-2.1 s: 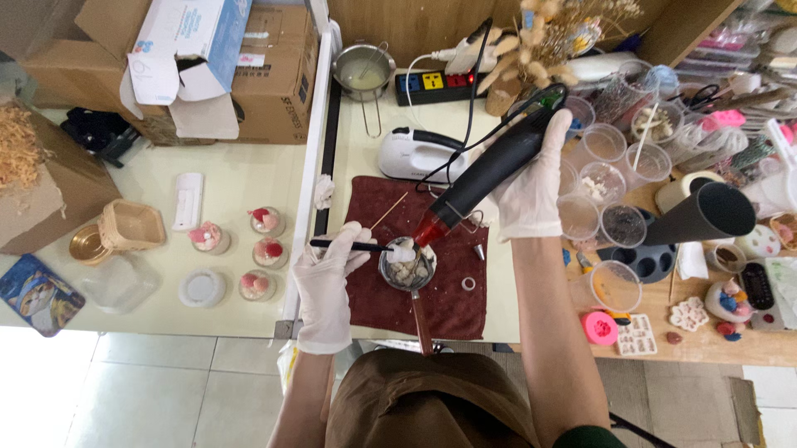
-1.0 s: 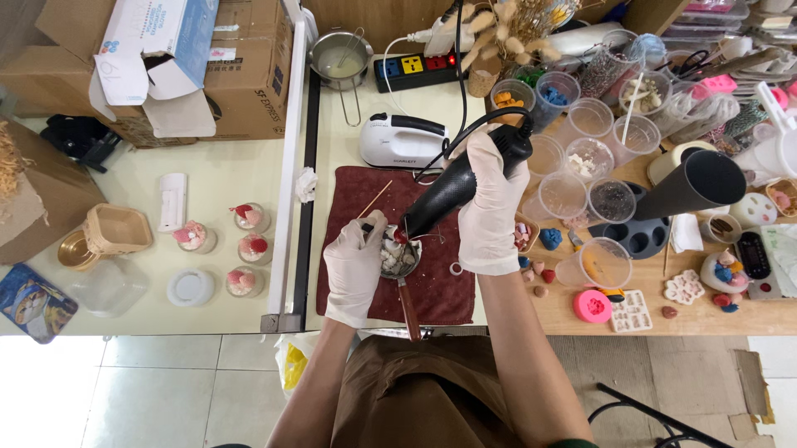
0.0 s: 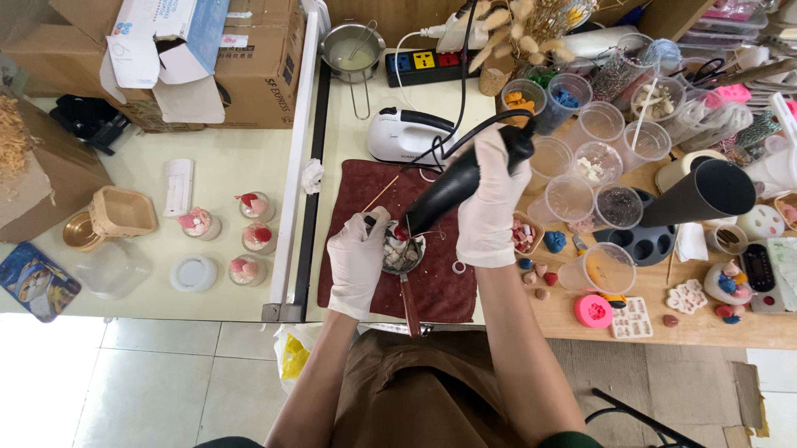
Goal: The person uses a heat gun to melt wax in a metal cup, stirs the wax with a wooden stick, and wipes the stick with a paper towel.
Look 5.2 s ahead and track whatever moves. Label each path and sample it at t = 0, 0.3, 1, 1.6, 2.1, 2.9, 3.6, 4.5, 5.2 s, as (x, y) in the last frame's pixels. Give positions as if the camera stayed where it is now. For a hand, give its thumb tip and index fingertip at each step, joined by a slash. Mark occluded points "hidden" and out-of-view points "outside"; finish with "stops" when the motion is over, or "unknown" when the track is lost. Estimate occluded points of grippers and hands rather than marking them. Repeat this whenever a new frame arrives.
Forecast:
black heat gun with red nozzle: (461, 178) (454, 184) (451, 188) (450, 188) (450, 188) (451, 191) (452, 187) (460, 183) (460, 181)
right hand: (487, 139)/(489, 135) (473, 142)/(479, 135) (468, 150)/(475, 141) (469, 153)/(482, 141) (470, 153)/(482, 142) (467, 152)/(478, 143) (476, 149)/(484, 137) (491, 140)/(495, 129) (490, 135)/(495, 125)

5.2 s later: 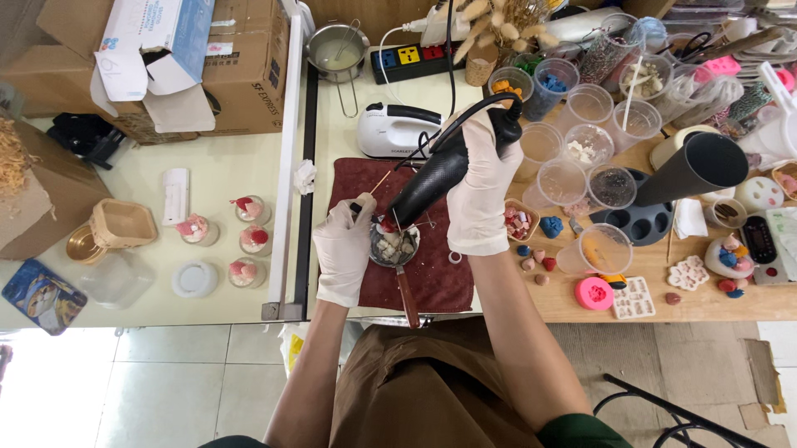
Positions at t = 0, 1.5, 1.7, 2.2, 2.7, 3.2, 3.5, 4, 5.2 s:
black spatula handle: (359, 210) (345, 219) (343, 219) (342, 217) (368, 211) (366, 211) (365, 212) (365, 213) (345, 227)
left hand: (371, 205)/(362, 207) (345, 205)/(345, 213) (346, 206)/(341, 216) (344, 203)/(342, 212) (381, 209)/(372, 210) (376, 211)/(369, 211) (377, 211)/(370, 210) (377, 210)/(368, 210) (346, 217)/(346, 220)

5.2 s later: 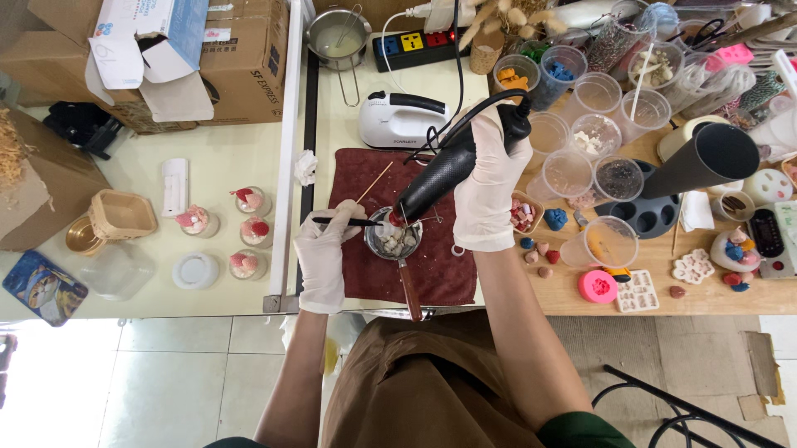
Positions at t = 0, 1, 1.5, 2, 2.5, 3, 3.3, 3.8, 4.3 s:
black heat gun with red nozzle: (452, 165) (463, 161) (455, 163) (454, 164) (467, 161) (463, 166) (462, 166) (475, 162) (491, 164)
black spatula handle: (346, 221) (340, 219) (370, 222) (361, 205) (355, 202) (363, 218) (363, 220) (334, 203) (324, 204)
translucent silicone spatula head: (386, 225) (382, 222) (381, 221) (380, 219) (379, 217) (379, 216) (379, 215) (380, 214) (366, 217)
left hand: (347, 211)/(347, 214) (340, 205)/(340, 210) (385, 223)/(379, 219) (372, 201)/(364, 207) (362, 193)/(359, 198) (381, 220)/(382, 218) (380, 223)/(382, 223) (334, 190)/(338, 188) (326, 193)/(330, 195)
right hand: (480, 118)/(485, 110) (497, 115)/(508, 103) (485, 115)/(494, 107) (482, 121)/(488, 115) (509, 113)/(515, 104) (501, 119)/(510, 107) (499, 117)/(508, 108) (518, 115)/(522, 107) (544, 117)/(539, 114)

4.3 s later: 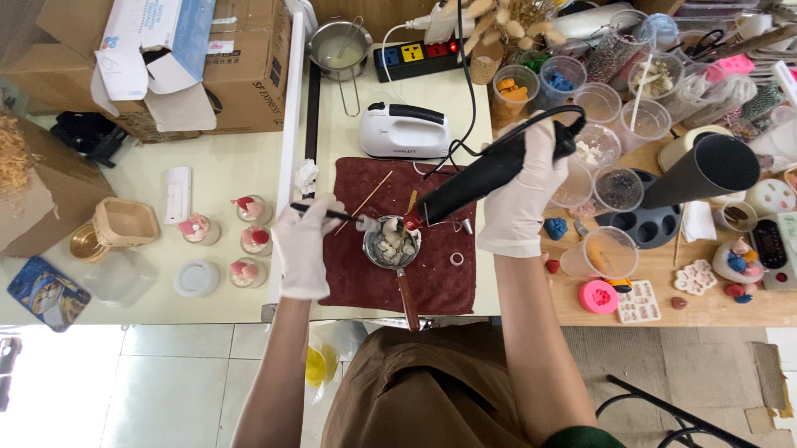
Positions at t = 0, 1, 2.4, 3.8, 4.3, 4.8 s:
black heat gun with red nozzle: (488, 173) (564, 173) (614, 176) (458, 173) stops
black spatula handle: (324, 212) (402, 187) (469, 180) (385, 226) (387, 227) (377, 223)
translucent silicone spatula head: (366, 224) hidden (375, 192) stops
metal piping tip: (467, 225) (467, 225) (484, 208) hidden hidden hidden
left hand: (326, 201)/(330, 203) (413, 179)/(411, 181) (474, 169)/(473, 173) (388, 231)/(391, 227) (399, 234)/(393, 229) (385, 227)/(388, 222)
right hand: (540, 126)/(536, 124) (650, 140)/(637, 132) (708, 152)/(690, 147) (489, 125)/(495, 116) (492, 126)/(496, 118) (498, 126)/(502, 119)

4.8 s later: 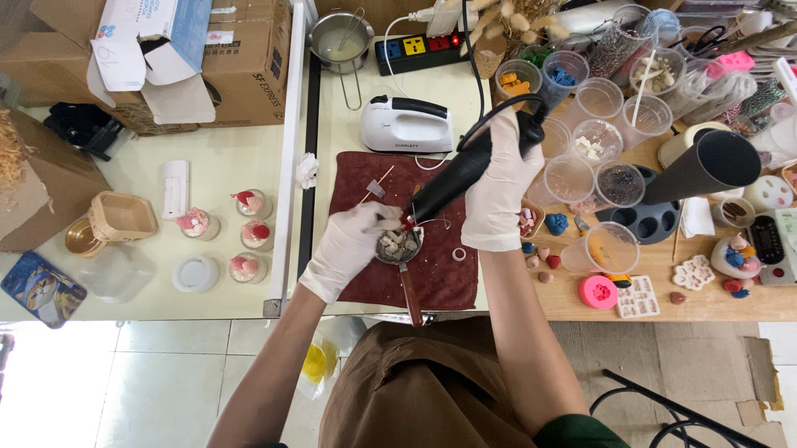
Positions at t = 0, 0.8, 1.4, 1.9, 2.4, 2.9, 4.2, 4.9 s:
black heat gun with red nozzle: (467, 168) (492, 191) (488, 192) (489, 194) (489, 192) (493, 193) (478, 187) (481, 185)
black spatula handle: (380, 218) (355, 238) (355, 237) (355, 238) (355, 237) (357, 238) (376, 238) (357, 230)
left hand: (388, 222)/(391, 216) (334, 235)/(346, 232) (334, 233)/(345, 232) (336, 233)/(344, 234) (338, 233)/(350, 231) (336, 231)/(351, 231) (387, 236)/(384, 231) (358, 221)/(362, 222)
right hand: (504, 120)/(507, 113) (551, 151)/(548, 151) (548, 156)/(549, 148) (548, 155)/(548, 151) (547, 155)/(549, 151) (551, 155)/(552, 151) (524, 147)/(519, 143) (523, 149)/(522, 145)

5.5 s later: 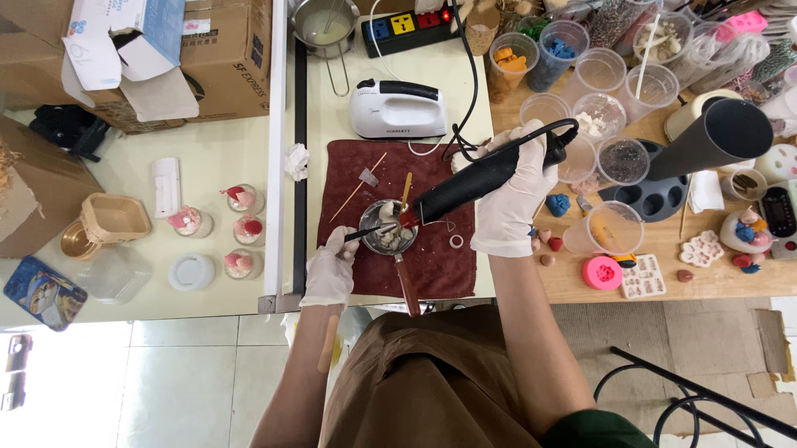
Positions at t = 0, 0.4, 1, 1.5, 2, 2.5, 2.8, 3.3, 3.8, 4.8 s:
black heat gun with red nozzle: (479, 179) (481, 180) (482, 180) (477, 180) (479, 178) (479, 178) (480, 178) (482, 179) (475, 179) (525, 149)
black spatula handle: (356, 235) (357, 235) (358, 234) (358, 233) (359, 232) (359, 232) (360, 232) (354, 221) (378, 230) (377, 230)
left hand: (340, 229)/(350, 231) (341, 228)/(353, 232) (340, 229)/(351, 229) (342, 226)/(354, 229) (342, 227)/(354, 228) (342, 226)/(355, 229) (342, 226)/(354, 228) (353, 213)/(354, 215) (392, 228)/(383, 223) (392, 230)/(385, 223)
right hand: (535, 132)/(529, 127) (537, 131)/(529, 131) (535, 133)/(530, 131) (530, 136)/(527, 131) (530, 135)/(527, 133) (529, 134)/(525, 132) (529, 135)/(524, 135) (538, 132)/(529, 132) (523, 134)/(517, 131) (630, 108)/(600, 104)

